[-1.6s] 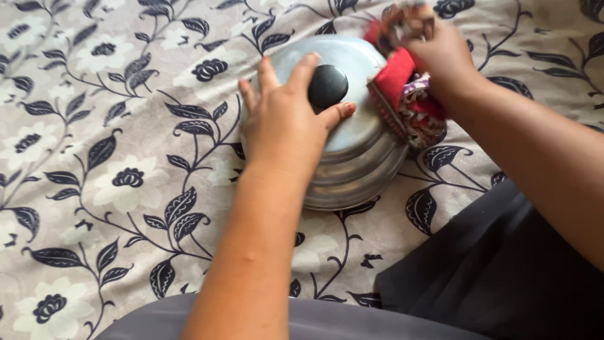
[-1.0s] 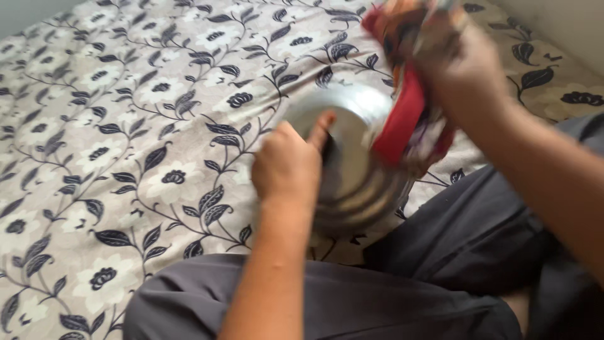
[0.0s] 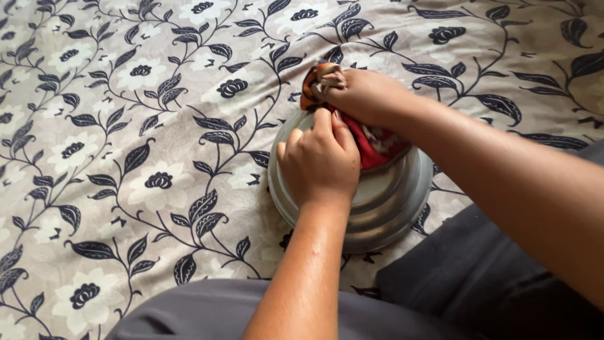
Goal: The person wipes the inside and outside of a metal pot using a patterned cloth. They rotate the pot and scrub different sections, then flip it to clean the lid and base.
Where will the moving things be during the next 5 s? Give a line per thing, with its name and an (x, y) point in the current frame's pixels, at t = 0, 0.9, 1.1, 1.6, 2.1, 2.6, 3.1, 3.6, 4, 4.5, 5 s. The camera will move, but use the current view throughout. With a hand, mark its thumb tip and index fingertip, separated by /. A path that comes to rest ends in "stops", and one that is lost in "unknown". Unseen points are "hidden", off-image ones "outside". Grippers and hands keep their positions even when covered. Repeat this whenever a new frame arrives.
ridged metal pot lid with black knob: (350, 175) (353, 181) (349, 180) (352, 181) (352, 175) (356, 183) (354, 156) (343, 161) (340, 156) (341, 160) (341, 166)
red and orange patterned cloth: (354, 115) (392, 156) (391, 160) (379, 141) (360, 120) (386, 133) (413, 91) (362, 118) (328, 94) (361, 110) (401, 149)
left hand: (337, 119)/(332, 134) (335, 120)/(330, 134) (334, 121)/(329, 135) (335, 120)/(331, 134) (335, 120)/(330, 133) (374, 150)/(361, 128) (334, 104)/(298, 110) (335, 116)/(319, 122) (335, 116)/(320, 120) (334, 115)/(318, 121) (367, 134)/(349, 110)
right hand: (321, 94)/(329, 96) (376, 158)/(381, 113) (384, 169)/(388, 123) (368, 127)/(364, 88) (336, 101)/(327, 86) (369, 114)/(362, 93) (410, 62)/(401, 52) (325, 98)/(325, 83) (284, 94)/(309, 97) (318, 85)/(325, 85) (393, 131)/(390, 125)

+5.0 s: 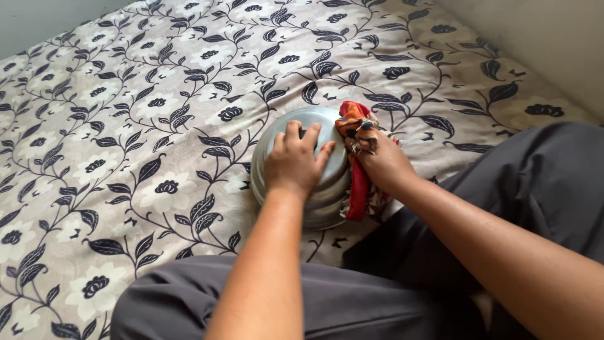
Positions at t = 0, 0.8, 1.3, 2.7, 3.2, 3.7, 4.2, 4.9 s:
ridged metal pot lid with black knob: (313, 168) (307, 161) (307, 161) (307, 163) (307, 162) (308, 160) (311, 163) (306, 156)
red and orange patterned cloth: (361, 156) (329, 130) (315, 118) (346, 142) (325, 124) (311, 118) (343, 130) (368, 114)
left hand: (331, 143)/(318, 126) (291, 120)/(288, 133) (299, 120)/(294, 130) (293, 120)/(291, 132) (293, 120)/(291, 131) (294, 121)/(291, 132) (296, 119)/(292, 129) (315, 140)/(297, 120)
right hand: (352, 141)/(352, 138) (306, 115)/(309, 107) (281, 108)/(295, 112) (327, 145)/(339, 115) (288, 120)/(291, 115) (273, 111)/(291, 113) (320, 122)/(322, 113) (357, 75)/(354, 78)

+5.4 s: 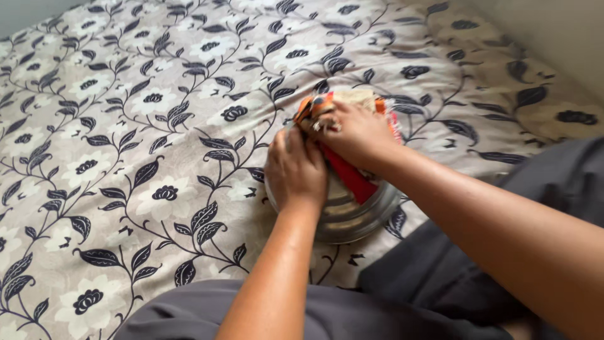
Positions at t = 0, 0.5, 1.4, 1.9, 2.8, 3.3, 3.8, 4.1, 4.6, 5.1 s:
ridged metal pot lid with black knob: (334, 177) (311, 143) (314, 141) (316, 150) (362, 121) (346, 135) (321, 113) (318, 105) (316, 117) (325, 125)
red and orange patterned cloth: (349, 137) (331, 105) (352, 111) (372, 139) (422, 16) (391, 87) (354, 79) (362, 96) (400, 116) (375, 134)
left hand: (312, 140)/(297, 130) (290, 103)/(283, 95) (284, 112)/(277, 97) (232, 135)/(251, 157) (328, 115)/(323, 91) (300, 65)/(295, 87) (269, 45)/(273, 44) (268, 53)/(272, 59) (255, 59)/(261, 68) (288, 51)/(294, 93)
right hand: (310, 131)/(317, 117) (290, 91)/(307, 90) (333, 111)/(332, 98) (357, 152)/(352, 143) outside/(392, 6) (377, 76)/(366, 71) (348, 78)/(361, 94) (404, 11)/(356, 36) (368, 53)/(358, 42) (339, 54)/(354, 71)

